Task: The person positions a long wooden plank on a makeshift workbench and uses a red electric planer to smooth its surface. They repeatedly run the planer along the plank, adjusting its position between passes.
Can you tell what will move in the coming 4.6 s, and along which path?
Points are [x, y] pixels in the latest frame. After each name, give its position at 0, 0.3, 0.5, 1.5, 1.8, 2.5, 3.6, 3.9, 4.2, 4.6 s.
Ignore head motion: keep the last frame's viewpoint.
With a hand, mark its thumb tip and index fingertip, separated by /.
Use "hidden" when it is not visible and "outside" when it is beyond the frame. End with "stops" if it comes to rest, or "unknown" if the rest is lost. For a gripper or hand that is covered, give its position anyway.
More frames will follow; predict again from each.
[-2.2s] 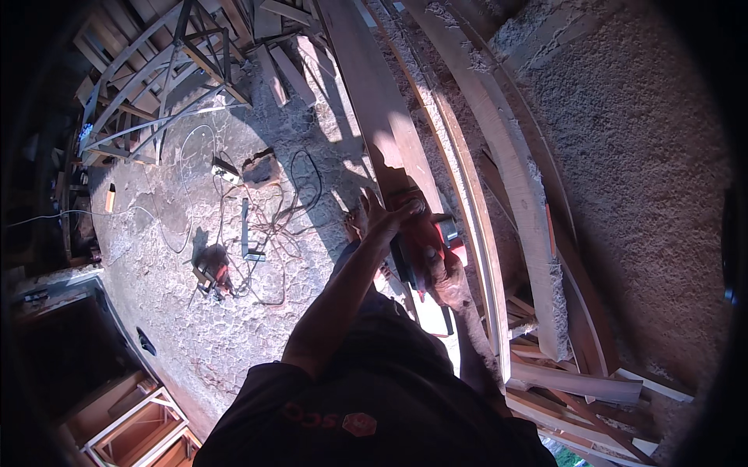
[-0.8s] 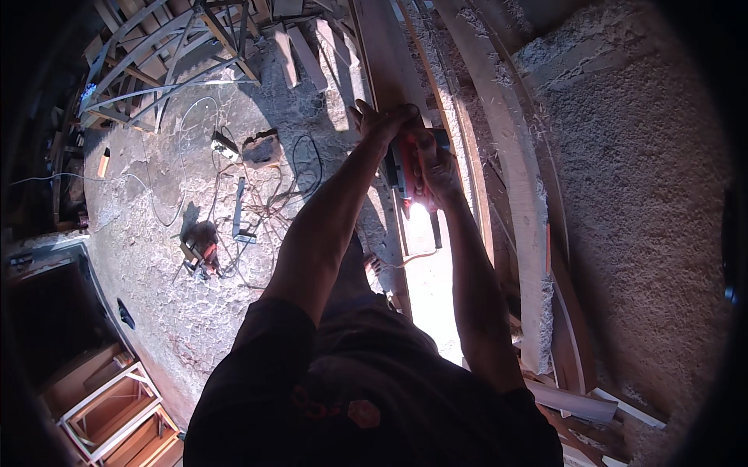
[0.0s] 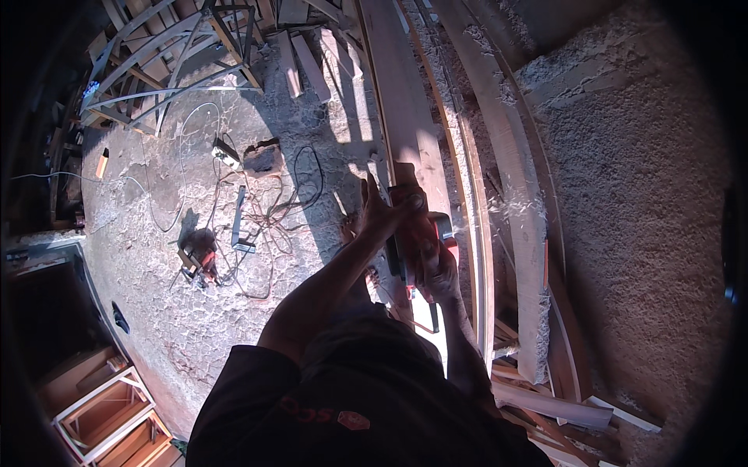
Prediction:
red electric planer: [418, 236] [409, 172] [407, 127] [445, 289] [440, 284] [437, 278] [439, 283] [439, 283] [440, 284] [455, 307]
long narrow wooden plank: [389, 76] [389, 76] [389, 76] [397, 105] [419, 43] [400, 13] outside [394, 6] [394, 86] [395, 115]
left hand: [418, 203]/[365, 177] [408, 126]/[359, 118] [364, 121]/[362, 127] [412, 199]/[385, 164] [362, 25]/[422, 28] outside outside outside/[427, 3] [422, 150]/[414, 146] [411, 212]/[404, 187]
right hand: [424, 241]/[417, 244] [418, 152]/[410, 175] [417, 95]/[409, 122] [457, 288]/[450, 288] [445, 279]/[440, 278] [443, 280]/[437, 280] [448, 285]/[442, 286] [444, 285]/[439, 286] [448, 286]/[442, 288] [459, 310]/[450, 314]

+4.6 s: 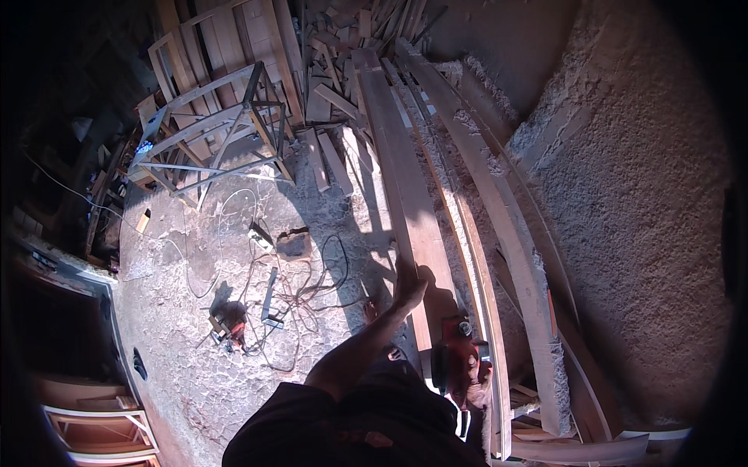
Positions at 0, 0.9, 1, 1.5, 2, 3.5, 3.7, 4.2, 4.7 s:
red electric planer: [460, 361] [459, 354] [459, 355] [440, 339] [427, 334] [414, 246] [410, 226] [398, 180] [386, 141]
long narrow wooden plank: [395, 198] [392, 181] stops
left hand: [416, 281]/[408, 259] [414, 289]/[406, 262] [419, 278]/[410, 249] [402, 266]/[379, 265] [423, 304]/[377, 283] [410, 207]/[368, 203] [375, 204]/[375, 212] [408, 323]/[408, 316] [386, 246]/[380, 258]
right hand: [463, 361]/[458, 369] [464, 349]/[462, 357] [466, 351]/[463, 359] [449, 360]/[442, 360] [429, 345]/[432, 335] [412, 239]/[411, 251] [410, 215]/[409, 221] [396, 165]/[396, 181] [385, 123]/[384, 144]

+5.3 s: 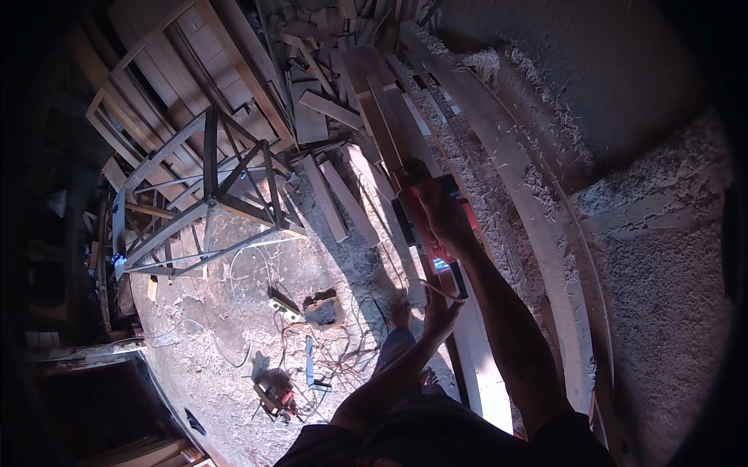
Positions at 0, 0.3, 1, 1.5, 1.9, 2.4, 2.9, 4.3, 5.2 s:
red electric planer: [430, 215] [417, 178] [385, 104] [372, 75] [377, 80] [504, 398] outside outside [485, 448]
long narrow wooden plank: [448, 286] [447, 277] [418, 209] [414, 186] [413, 196] [450, 281] [461, 315] [465, 321] [436, 283]
left hand: [464, 297]/[438, 275] [455, 249]/[436, 229] [452, 242]/[415, 222] [454, 250]/[418, 223] [455, 245]/[415, 223] [450, 377]/[429, 358] [499, 418]/[487, 394] outside/[507, 446] [472, 336]/[453, 319]
right hand: [421, 186]/[421, 208] [405, 151]/[406, 164] [372, 78]/[370, 94] [355, 45]/[355, 63] [381, 90]/[380, 94] [509, 421]/[507, 408] outside outside [488, 464]/[487, 446]

